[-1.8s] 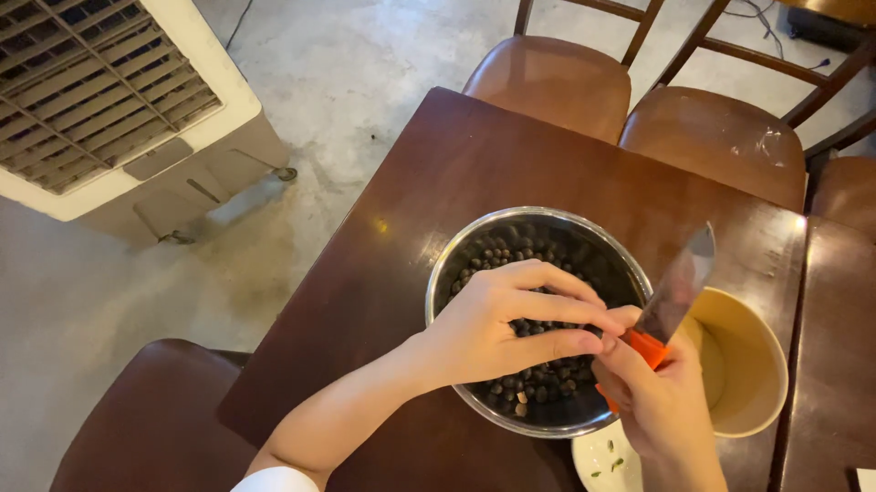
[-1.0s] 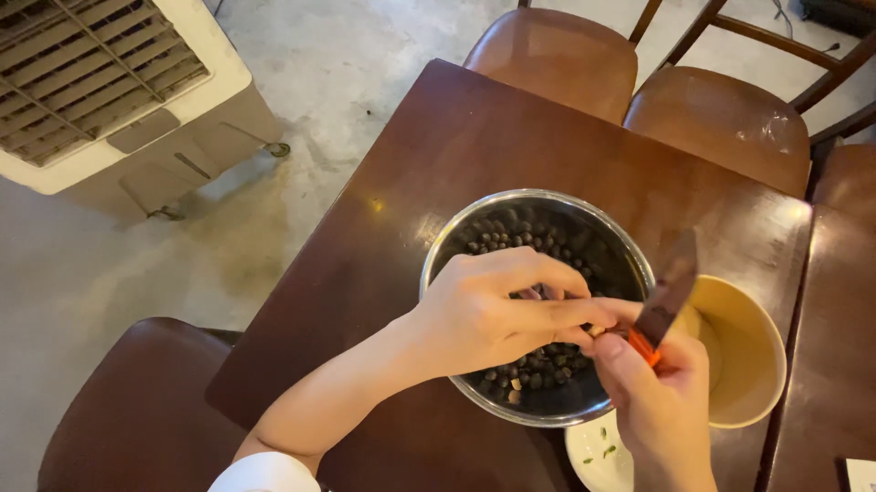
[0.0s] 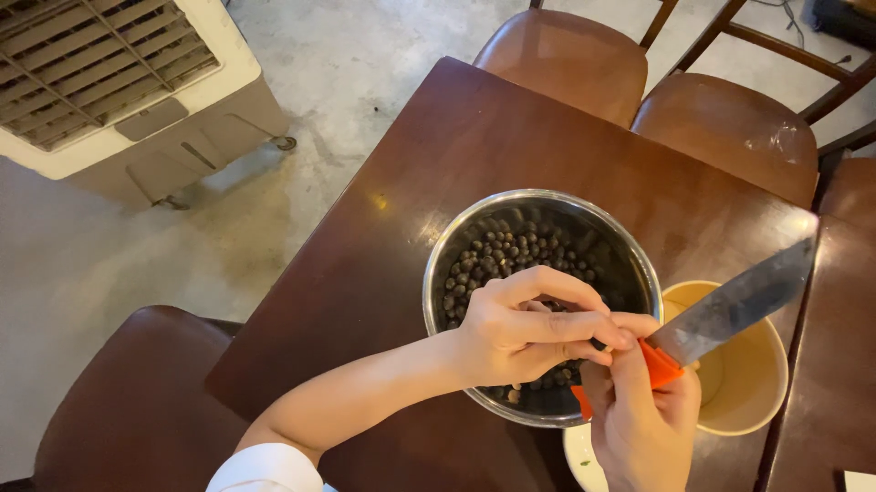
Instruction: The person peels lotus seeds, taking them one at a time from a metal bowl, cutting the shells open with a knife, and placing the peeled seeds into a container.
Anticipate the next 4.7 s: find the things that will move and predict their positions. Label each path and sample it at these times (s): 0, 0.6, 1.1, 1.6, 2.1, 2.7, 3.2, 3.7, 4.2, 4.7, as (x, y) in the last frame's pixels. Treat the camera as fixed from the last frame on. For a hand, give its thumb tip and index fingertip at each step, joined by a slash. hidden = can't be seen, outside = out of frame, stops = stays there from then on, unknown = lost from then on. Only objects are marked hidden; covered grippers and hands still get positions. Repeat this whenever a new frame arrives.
orange-handled knife: (688, 338) (675, 303) (644, 316) (654, 337) (633, 323) (635, 318) (648, 313) (650, 316) (658, 317) (708, 354)
lotus seed with pale kernel: (602, 344) (606, 307) hidden hidden hidden (601, 326) (610, 332) (600, 335) (591, 338) (610, 344)
left hand: (600, 337)/(618, 327) (613, 313)/(623, 296) (588, 330)/(603, 305) (582, 337)/(591, 323) (579, 332)/(592, 331) (581, 335)/(588, 324) (597, 344)/(607, 328) (581, 335)/(616, 326) (568, 337)/(594, 329) (590, 345)/(603, 333)
right hand: (622, 340)/(598, 330) (616, 304)/(596, 290) (591, 328)/(588, 312) (606, 336)/(581, 326) (588, 328)/(565, 330) (598, 329)/(583, 342) (627, 344)/(601, 338) (613, 340)/(603, 337) (614, 340)/(603, 330) (627, 349)/(616, 326)

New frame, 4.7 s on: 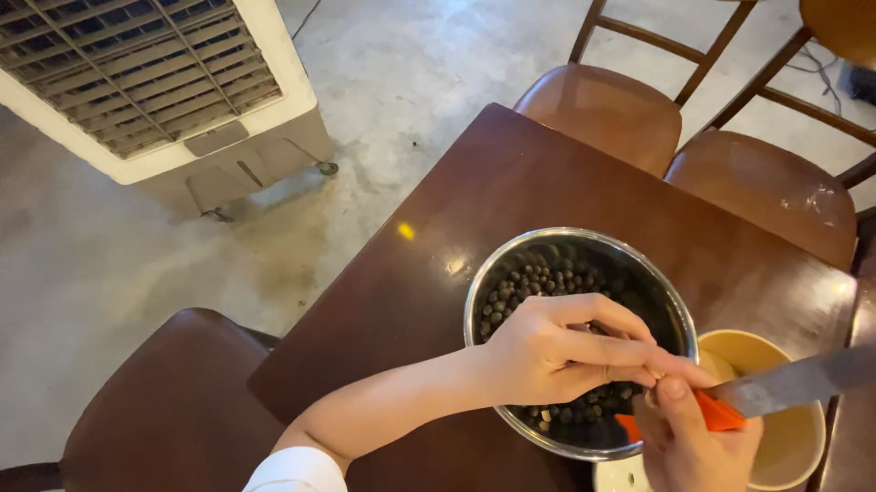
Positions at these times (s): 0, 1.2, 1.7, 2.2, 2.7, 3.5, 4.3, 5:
orange-handled knife: (753, 396) (712, 366) (732, 373) (696, 357) (721, 361) (756, 359) (641, 398) (650, 393)
lotus seed with pale kernel: (654, 376) hidden hidden (651, 342) (641, 362) (661, 355) (633, 368) (641, 361)
left hand: (638, 373)/(654, 362) (615, 373)/(652, 376) (634, 383)/(656, 376) (637, 354)/(656, 329) (638, 374)/(652, 350) (647, 367)/(665, 335) (637, 393)/(619, 340) (625, 373)/(635, 347)
right hand: (668, 383)/(657, 361) (644, 391)/(646, 375) (661, 395)/(662, 383) (667, 371)/(653, 352) (659, 373)/(648, 362) (710, 382)/(677, 332) (675, 424)/(618, 360) (689, 421)/(637, 341)

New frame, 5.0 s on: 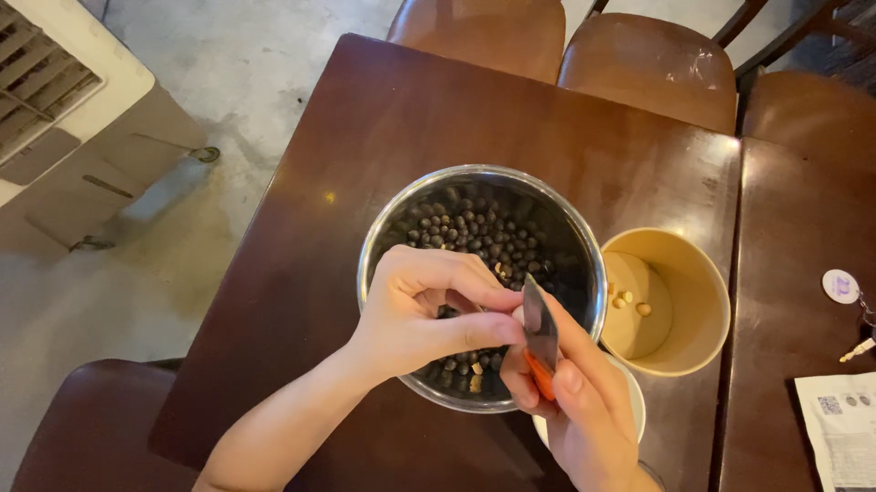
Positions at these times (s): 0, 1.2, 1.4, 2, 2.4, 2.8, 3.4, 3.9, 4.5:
orange-handled knife: (541, 342) (544, 312) (556, 315) (532, 316) (539, 304) (523, 308) (562, 291) (588, 286) (724, 253)
lotus seed with pale kernel: (519, 316) (517, 300) (530, 301) (518, 303) (521, 299) (531, 292) (526, 286) (545, 287) (518, 249)
left hand: (506, 334)/(510, 303) (516, 308)/(505, 286) (520, 313)/(510, 280) (512, 306)/(504, 287) (515, 305)/(507, 287) (510, 289)/(521, 273) (503, 286)/(526, 271) (523, 284)/(556, 284) (500, 253)/(528, 242)
right hand: (574, 366)/(526, 287) (571, 342)/(521, 287) (581, 354)/(534, 291) (554, 356)/(540, 284) (557, 347)/(538, 283) (539, 335)/(552, 275) (579, 329)/(552, 277) (615, 311)/(567, 266) (741, 265)/(721, 221)

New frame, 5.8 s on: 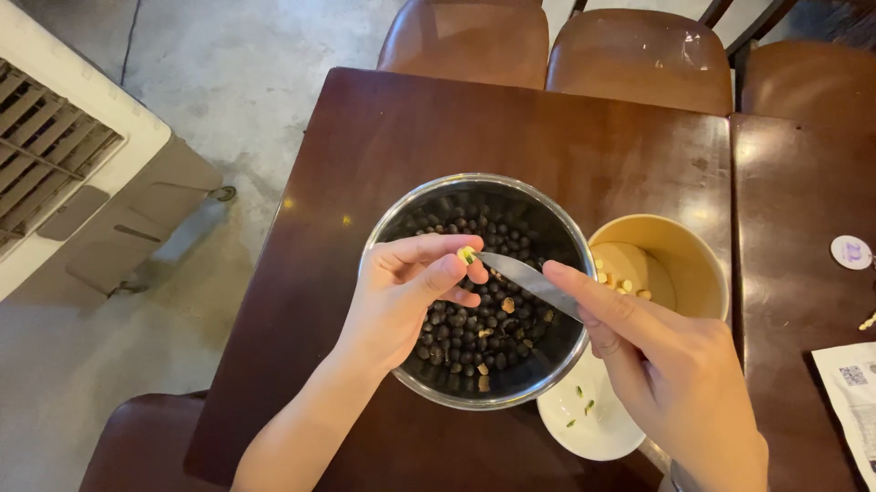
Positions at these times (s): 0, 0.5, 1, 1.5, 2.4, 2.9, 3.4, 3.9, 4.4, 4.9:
orange-handled knife: (558, 295) (545, 293) (564, 308) (564, 309) (590, 280) (543, 299) (673, 391) (659, 387) (708, 376) (684, 370)
lotus seed with pale kernel: (467, 256) (467, 261) (471, 280) (473, 285) (472, 280) (508, 310) (563, 345) hidden hidden hidden
left hand: (457, 260)/(475, 244) (462, 268)/(464, 242) (462, 286)/(479, 263) (465, 286)/(479, 266) (460, 276)/(473, 267) (501, 329)/(508, 311) (561, 358)/(562, 334) (588, 347)/(598, 330) (544, 283)/(552, 268) (508, 307)/(515, 282)
right hand: (589, 314)/(567, 264) (588, 316)/(556, 271) (594, 317)/(560, 276) (598, 317)/(567, 276) (558, 329)/(547, 285) (521, 327)/(521, 314) (645, 414)/(652, 412) (638, 404)/(630, 389) (683, 390)/(674, 364) (663, 384)/(654, 359)

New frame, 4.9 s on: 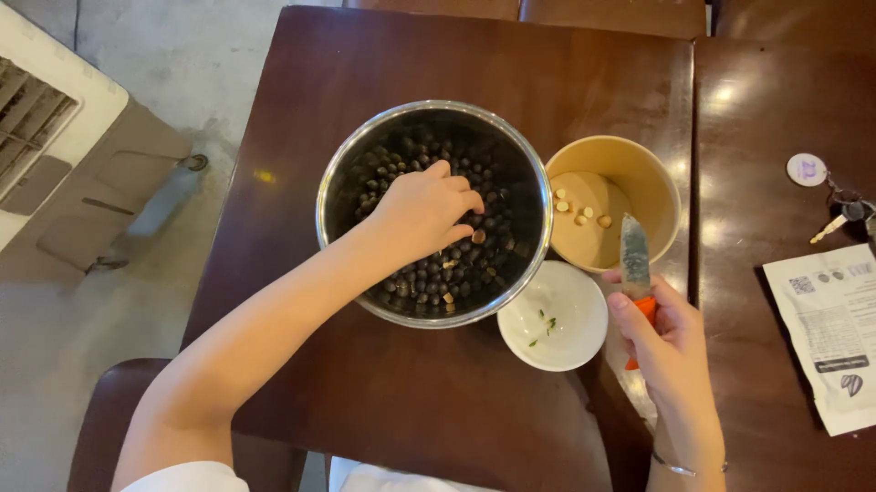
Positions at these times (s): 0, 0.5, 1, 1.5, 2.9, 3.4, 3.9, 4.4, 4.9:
orange-handled knife: (635, 283) (611, 275) (523, 285) (471, 263) (465, 248) (479, 258) (478, 270) (487, 265) (478, 280)
dark lotus seed: hidden hidden (483, 240) (458, 231) (454, 222) (471, 235) (471, 245) stops
left hand: (467, 236)/(474, 211) (474, 225)/(470, 206) (471, 250)/(484, 229) (440, 246)/(455, 217) (450, 238)/(465, 198) (466, 249)/(477, 218) (462, 251)/(472, 231) (471, 254)/(451, 236) (466, 272)/(460, 213)
right hand: (614, 298)/(608, 276) (612, 290)/(595, 264) (533, 306)/(543, 254) (477, 284)/(485, 235) (484, 270)/(479, 227) (486, 280)/(491, 234) (487, 288)/(488, 232) (513, 282)/(485, 240) (495, 306)/(497, 257)

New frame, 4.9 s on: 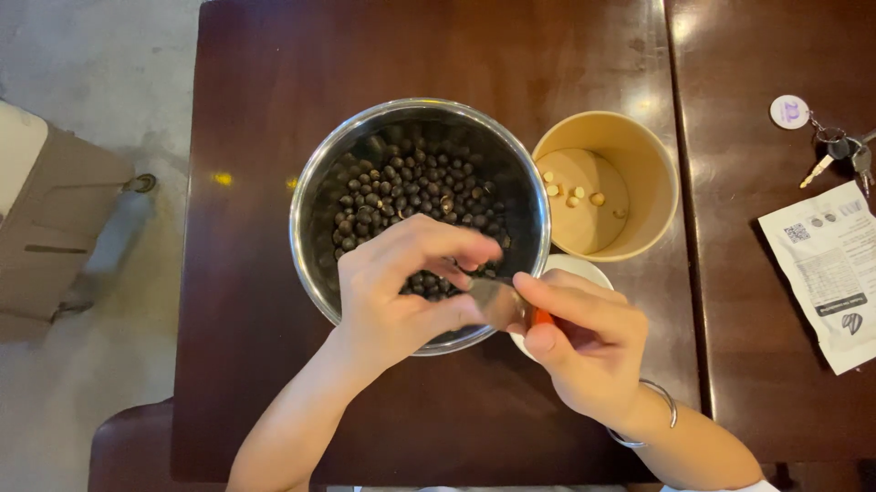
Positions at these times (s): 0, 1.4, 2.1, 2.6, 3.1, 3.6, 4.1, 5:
orange-handled knife: (506, 307) (497, 329) (501, 301) (499, 310) (522, 300) (525, 291) (538, 303) (513, 265)
dark lotus seed: (502, 282) (514, 296) (513, 278) (517, 284) (531, 279) (518, 287) (530, 296) (494, 268)
left hand: (496, 305)/(481, 245) (516, 317)/(518, 271) (504, 298)/(521, 257) (499, 295)/(523, 270) (511, 304)/(530, 272) (495, 299)/(508, 282) (483, 296)/(515, 285) (476, 285)/(476, 272)
right hand: (530, 334)/(521, 280) (504, 345)/(530, 310) (507, 317)/(532, 280) (503, 323)/(539, 285) (534, 318)/(563, 288) (526, 312)/(558, 271) (538, 323)/(578, 278) (522, 281)/(539, 248)

